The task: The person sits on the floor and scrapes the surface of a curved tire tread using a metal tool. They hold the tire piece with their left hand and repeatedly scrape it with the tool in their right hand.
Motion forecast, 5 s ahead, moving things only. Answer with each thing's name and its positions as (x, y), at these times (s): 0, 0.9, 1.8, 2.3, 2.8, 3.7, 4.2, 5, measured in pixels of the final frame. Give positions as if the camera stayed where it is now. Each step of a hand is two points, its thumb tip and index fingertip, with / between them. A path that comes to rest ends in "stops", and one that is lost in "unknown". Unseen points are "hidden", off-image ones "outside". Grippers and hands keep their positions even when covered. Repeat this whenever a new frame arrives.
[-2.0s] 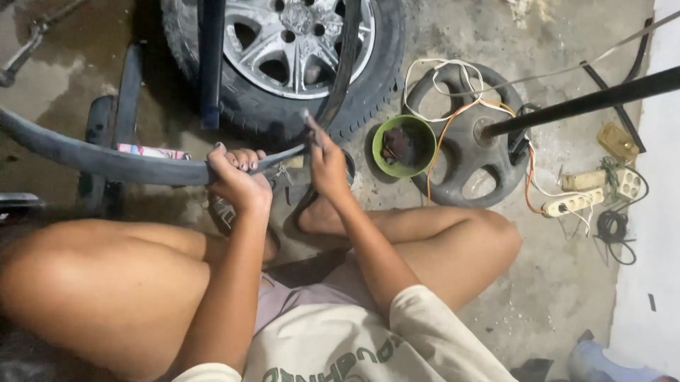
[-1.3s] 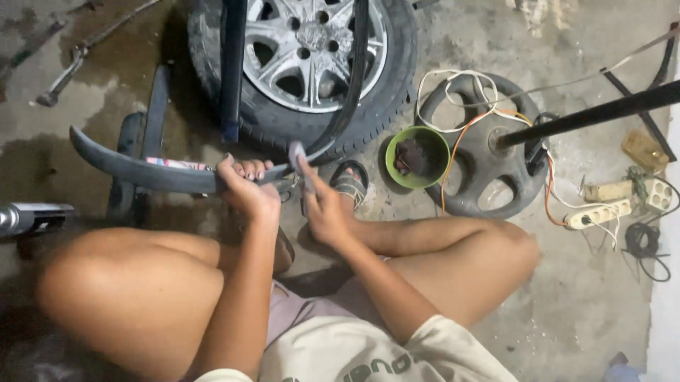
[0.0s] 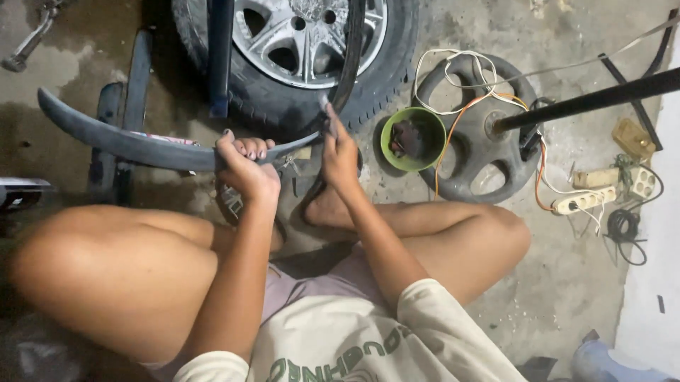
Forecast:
curved gray plastic trim strip: (276, 152) (267, 129) (256, 143) (281, 145) (288, 149) (303, 150) (292, 154) (258, 137)
folded piece of sandpaper: (325, 111) (361, 116) (284, 137) (312, 118) (302, 127) (350, 113) (299, 129) (333, 115)
left hand: (228, 130)/(242, 156) (182, 129)/(205, 150) (206, 136)/(239, 149) (248, 130)/(264, 138) (276, 135)/(282, 139) (279, 146)/(282, 150) (272, 146)/(279, 150) (143, 137)/(173, 148)
right hand: (330, 133)/(328, 100) (376, 128)/(358, 129) (301, 152)/(292, 125) (321, 152)/(317, 121) (310, 155)/(305, 125) (361, 123)/(360, 142) (310, 157)/(302, 134) (331, 133)/(332, 117)

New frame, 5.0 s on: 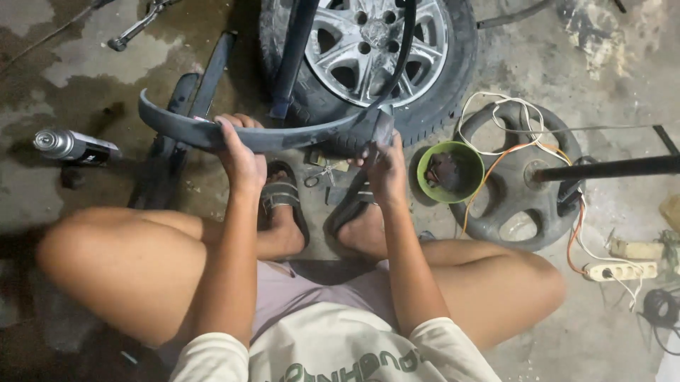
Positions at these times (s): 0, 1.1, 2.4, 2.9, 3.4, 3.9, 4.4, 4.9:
curved gray plastic trim strip: (310, 135) (302, 150) (319, 166) stops
folded piece of sandpaper: (380, 127) (344, 145) (345, 155) (347, 148) (347, 151) (342, 155) (346, 156) (349, 155)
left hand: (214, 116)/(234, 130) (265, 124)/(264, 148) (309, 146)/(297, 160) stops
right hand: (375, 144)/(380, 129) (348, 155)/(348, 141) (342, 156)/(344, 141) (347, 148)/(350, 136) (345, 150)/(349, 139) (341, 159)/(347, 146) stops

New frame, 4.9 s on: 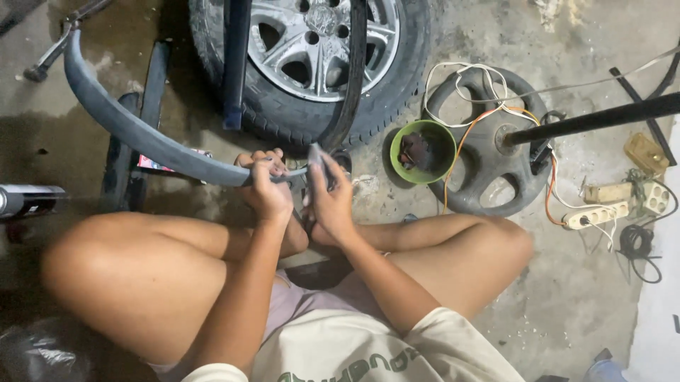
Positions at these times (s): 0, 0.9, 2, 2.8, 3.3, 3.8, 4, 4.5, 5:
curved gray plastic trim strip: (288, 175) (293, 179) (291, 171) (288, 175) (287, 174) (279, 174) (279, 175) (277, 163) (283, 170)
folded piece of sandpaper: (316, 160) (320, 165) (339, 153) (316, 161) (309, 167) (301, 170) (302, 167) (303, 154) (316, 138)
left hand: (272, 157)/(260, 177) (273, 164)/(262, 180) (271, 155)/(260, 173) (274, 157)/(263, 174) (268, 155)/(261, 170) (251, 155)/(253, 176) (253, 156)/(253, 175) (246, 149)/(244, 167) (256, 152)/(249, 167)
right hand: (308, 169)/(311, 152) (321, 145)/(324, 132) (337, 158)/(338, 146) (317, 179)/(320, 151) (312, 186)/(313, 162) (299, 186)/(302, 157) (300, 185)/(304, 158) (309, 174)/(311, 148) (317, 152)/(322, 127)

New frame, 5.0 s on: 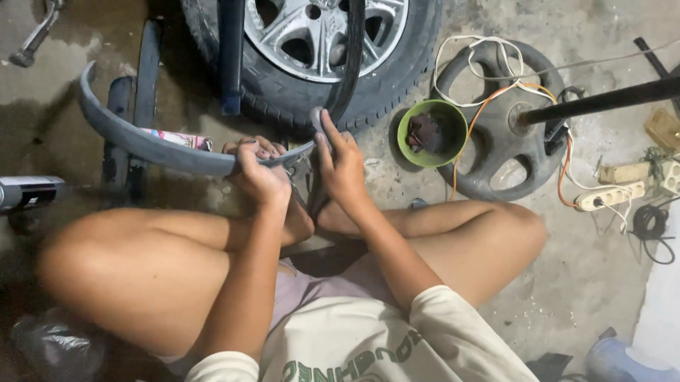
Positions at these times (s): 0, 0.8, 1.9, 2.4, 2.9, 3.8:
folded piece of sandpaper: (319, 123) (314, 128) (318, 129) (311, 141) (304, 153) (321, 129)
right hand: (320, 139)/(325, 112) (318, 143)/(320, 117) (320, 141)/(322, 116) (311, 154)/(311, 126) (309, 171)/(306, 144) (320, 137)/(320, 116)

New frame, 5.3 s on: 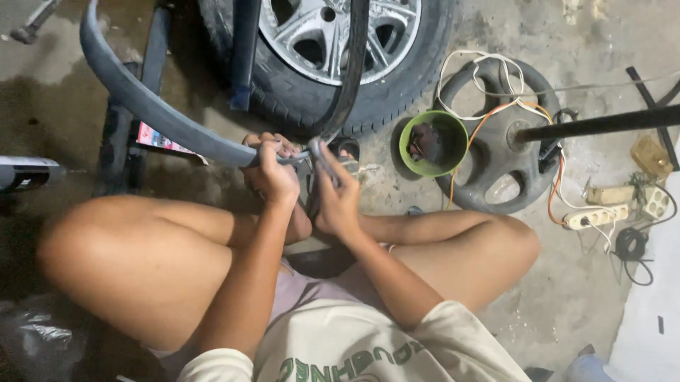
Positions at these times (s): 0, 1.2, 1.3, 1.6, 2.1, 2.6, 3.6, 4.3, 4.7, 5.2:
curved gray plastic trim strip: (293, 159) (292, 158) (295, 156) (294, 158) (300, 159) (293, 156) (287, 152) (279, 164) (286, 152) (291, 151)
folded piece of sandpaper: (319, 154) (315, 145) (330, 131) (323, 135) (334, 128) (320, 137) (363, 128) (384, 144) (378, 134) (373, 111)
left hand: (279, 140)/(269, 157) (274, 138)/(268, 156) (276, 136)/(270, 153) (278, 138)/(269, 156) (283, 142)/(271, 160) (272, 140)/(261, 154) (244, 140)/(233, 157) (203, 158)/(196, 173) (218, 131)/(208, 145) (244, 135)/(255, 153)
right hand: (315, 164)/(323, 143) (314, 159)/(314, 131) (324, 138)/(327, 116) (318, 146)/(320, 125) (331, 132)/(333, 114) (315, 145)/(316, 127) (368, 130)/(356, 123) (395, 152)/(385, 126) (379, 146)/(383, 123) (373, 120)/(378, 95)

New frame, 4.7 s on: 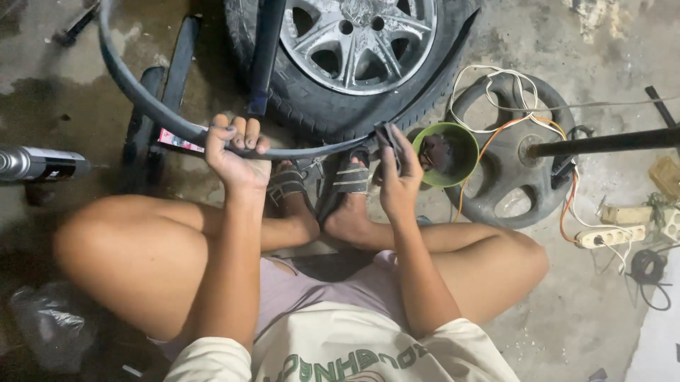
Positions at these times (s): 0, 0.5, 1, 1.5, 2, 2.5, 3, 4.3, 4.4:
curved gray plastic trim strip: (297, 153) (303, 151) (310, 140) (312, 139) (312, 142) (307, 147) (304, 152) (311, 146) (311, 144)
folded piece of sandpaper: (388, 139) (384, 116) (331, 122) (338, 115) (340, 113) (335, 124) (331, 141) (418, 96) (411, 108)
left hand: (234, 130)/(224, 143) (259, 134)/(268, 152) (246, 123)/(268, 152) (261, 122)/(277, 152) (266, 125)/(279, 154) (275, 127)/(285, 157) (275, 127)/(281, 157) stops
right hand: (389, 150)/(394, 128) (384, 125)/(390, 100) (335, 143)/(337, 106) (337, 135)/(339, 101) (341, 130)/(344, 99) (335, 140)/(337, 108) (328, 159)/(331, 125) (414, 102)/(423, 86) (414, 112)/(416, 102)

